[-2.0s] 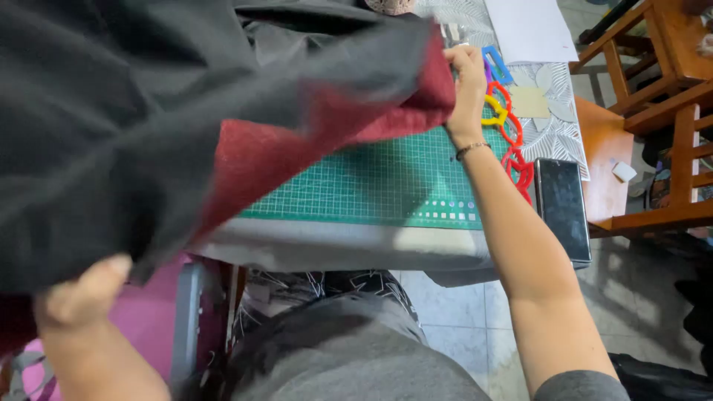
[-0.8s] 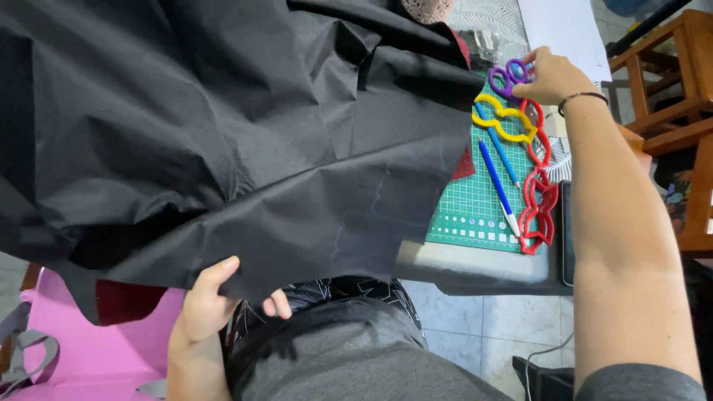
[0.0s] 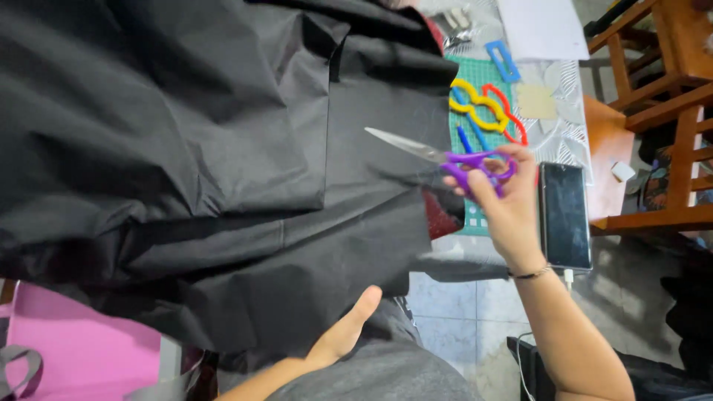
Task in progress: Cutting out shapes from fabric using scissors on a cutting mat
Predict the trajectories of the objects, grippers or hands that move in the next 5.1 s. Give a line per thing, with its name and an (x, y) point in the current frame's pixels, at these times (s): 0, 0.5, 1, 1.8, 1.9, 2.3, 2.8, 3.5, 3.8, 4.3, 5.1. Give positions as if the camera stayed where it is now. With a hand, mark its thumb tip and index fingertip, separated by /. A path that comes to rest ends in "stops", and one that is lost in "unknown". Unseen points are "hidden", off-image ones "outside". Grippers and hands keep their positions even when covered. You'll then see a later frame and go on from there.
large black and red glitter fabric sheet: (217, 162) (216, 166) (216, 149) (220, 157) (220, 157) (220, 158) (220, 161) (217, 164) (215, 163) (207, 148) (199, 157)
purple-handled scissors: (448, 159) (413, 177) (493, 305) (427, 269) (427, 268) (428, 270) (423, 269) (418, 267) (417, 268) (417, 277) (476, 272)
left hand: (373, 285)/(374, 280) (325, 281)/(339, 263) (295, 252)/(302, 212) (274, 265)/(277, 233) (273, 265)/(276, 235) (270, 266)/(272, 235) (266, 264)/(267, 235) (280, 266)/(277, 229) (281, 272)/(277, 234) (268, 233)/(244, 209) (288, 268)/(254, 199)
right hand: (475, 174)/(495, 156) (446, 199)/(427, 163) (494, 337)/(481, 311) (437, 310)/(434, 289) (437, 309)/(437, 291) (434, 314)/(444, 293) (437, 311)/(440, 294) (429, 310)/(438, 293) (427, 311)/(438, 296) (416, 323)/(436, 301) (518, 323)/(525, 297)

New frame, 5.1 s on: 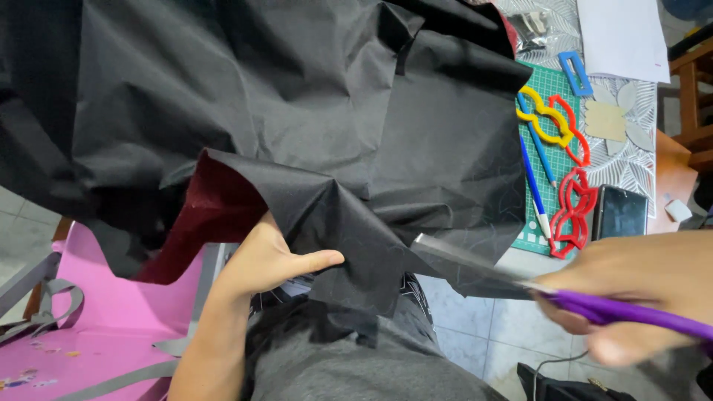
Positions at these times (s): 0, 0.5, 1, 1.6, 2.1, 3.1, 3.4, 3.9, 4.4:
purple-handled scissors: (546, 294) (455, 267) (454, 266) (443, 268) (446, 271) (429, 268) (432, 271) (432, 279) (421, 277)
left hand: (340, 256)/(314, 183) (333, 260)/(313, 191) (333, 260)/(298, 190) (333, 269)/(305, 194) (334, 272)/(302, 193) (341, 260)/(321, 194) (343, 260)/(325, 194) (349, 264)/(331, 197) (352, 266)/(334, 196)
right hand: (596, 356)/(594, 329) (476, 305)/(488, 298) (477, 313)/(494, 285) (467, 308)/(482, 292) (469, 315)/(485, 291) (453, 314)/(465, 287) (455, 319)/(471, 291) (452, 325)/(465, 303) (438, 320)/(453, 299)

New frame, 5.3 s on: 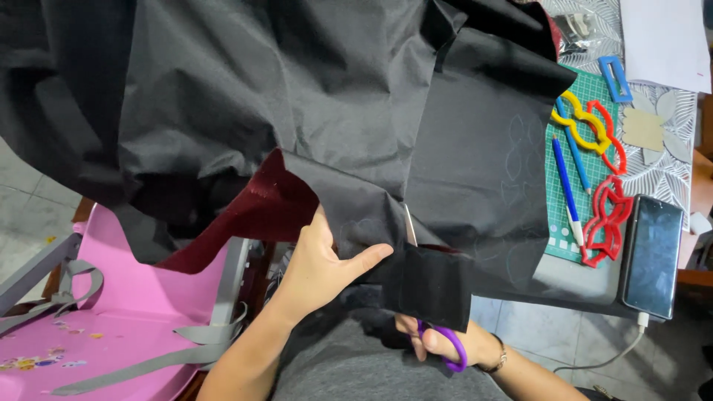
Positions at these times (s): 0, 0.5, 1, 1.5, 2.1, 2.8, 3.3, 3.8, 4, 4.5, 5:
large black and red glitter fabric sheet: (301, 128) (301, 128) (303, 129) (301, 123) (305, 123) (306, 121) (305, 121) (308, 117) (306, 117) (302, 114) (280, 102)
purple-handled scissors: (426, 306) (426, 313) (446, 296) (461, 280) (453, 266) (438, 260) (442, 259) (427, 255) (423, 252) (417, 247) (549, 203)
small black fabric piece: hidden hidden hidden hidden hidden hidden hidden hidden hidden (365, 288) (368, 209)
left hand: (387, 250)/(360, 201) (386, 256)/(357, 205) (383, 261)/(368, 196) (379, 271)/(367, 179) (381, 269)/(374, 199) (380, 273)/(376, 203) (382, 277)/(375, 217) (382, 278)/(375, 191) (387, 282)/(383, 193) (387, 275)/(388, 192) (373, 197)/(384, 102)
right hand: (426, 337)/(422, 338) (418, 333)/(426, 357) (450, 344)/(468, 351) (482, 333)/(492, 310) (475, 314)/(487, 296) (462, 304)/(466, 288) (464, 306)/(476, 283) (444, 303)/(460, 279) (444, 299)/(455, 276) (435, 299)/(453, 271) (537, 282)/(554, 245)

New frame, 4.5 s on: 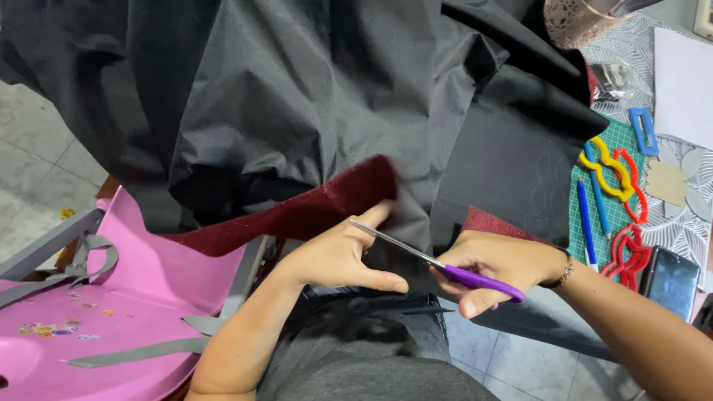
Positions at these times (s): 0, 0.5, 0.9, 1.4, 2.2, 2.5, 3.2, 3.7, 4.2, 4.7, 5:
large black and red glitter fabric sheet: (332, 123) (310, 109) (325, 72) (333, 74) (349, 79) stops
purple-handled scissors: (440, 265) (578, 240) outside (618, 133) (643, 223) (596, 250) (593, 243) (555, 271) (556, 260) (559, 262) (559, 266)
small black fabric piece: (384, 299) (394, 222) (320, 49) (396, 96) (544, 186) (525, 206) (514, 198) (523, 191) (523, 191) stops
left hand: (408, 289)/(416, 208) (399, 212)/(424, 123) (322, 17)/outside unknown
right hand: (455, 318)/(472, 294) (561, 314)/(578, 282) (667, 284)/(669, 282) (553, 151)/(565, 165) (610, 226)/(591, 192) (553, 255)/(553, 238) (552, 242)/(548, 239) (552, 295)/(509, 283) (555, 281)/(508, 271) (558, 282)/(512, 275) (553, 286)/(515, 282)

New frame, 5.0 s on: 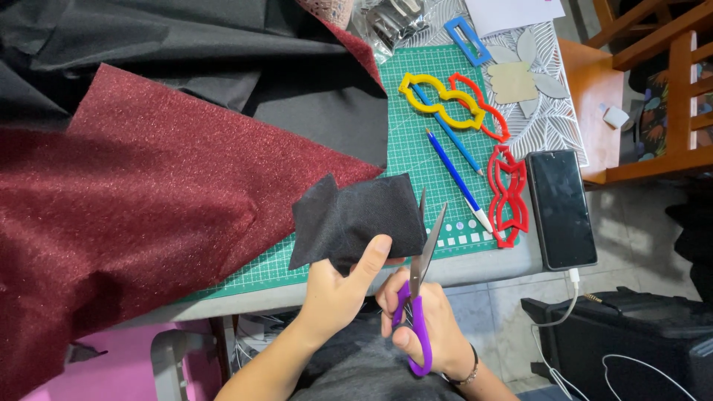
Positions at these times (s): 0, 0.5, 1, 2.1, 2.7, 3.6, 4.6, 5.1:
purple-handled scissors: (416, 285) (419, 292) (422, 296) (421, 291) (423, 293) (427, 292) (429, 290) (454, 247)
left hand: (383, 242)/(390, 241) (386, 246)/(392, 247) (384, 245)/(388, 233) (392, 248)/(360, 196) (391, 247)/(363, 197) (398, 254)/(377, 205) (398, 255)/(374, 205) (398, 252)/(379, 206)
right hand: (400, 337)/(392, 311) (401, 341)/(403, 321) (399, 340)/(410, 327) (401, 338)/(404, 319) (399, 335)/(408, 323) (404, 333)/(409, 320) (400, 323)/(416, 323) (465, 282)/(425, 281)

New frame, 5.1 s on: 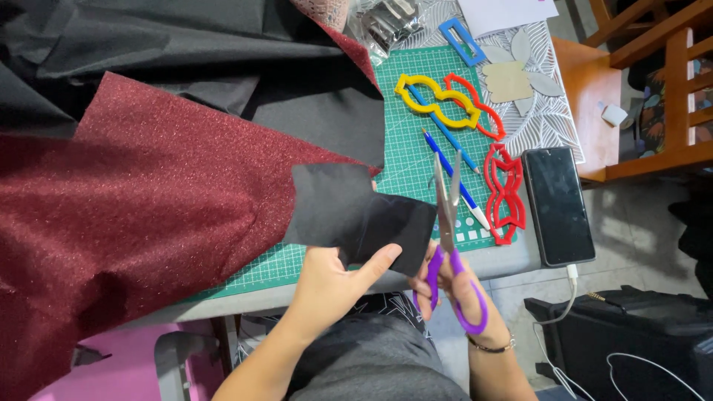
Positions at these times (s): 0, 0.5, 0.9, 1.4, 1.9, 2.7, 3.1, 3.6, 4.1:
purple-handled scissors: (450, 245) (479, 213) (465, 229) (418, 265) (418, 261) (422, 269) (426, 280) (430, 289) (431, 292)
small black fabric piece: (360, 221) (370, 204) (359, 199) (354, 194) (357, 199) (359, 194) (363, 185) (374, 178) (382, 179)
left hand: (395, 250)/(376, 206) (384, 240)/(375, 210) (398, 236)/(376, 209) (398, 232)/(373, 228) (400, 233)/(379, 218) (400, 236)/(376, 217) (399, 241)/(377, 207) (398, 245)/(386, 186) (392, 246)/(387, 179)
right hand: (461, 279)/(423, 280) (429, 237)/(431, 246) (429, 256)/(422, 258) (395, 318)/(390, 302) (392, 314)/(383, 297) (402, 321)/(395, 304) (409, 331)/(408, 310) (418, 340)/(421, 321) (420, 346)/(432, 331)

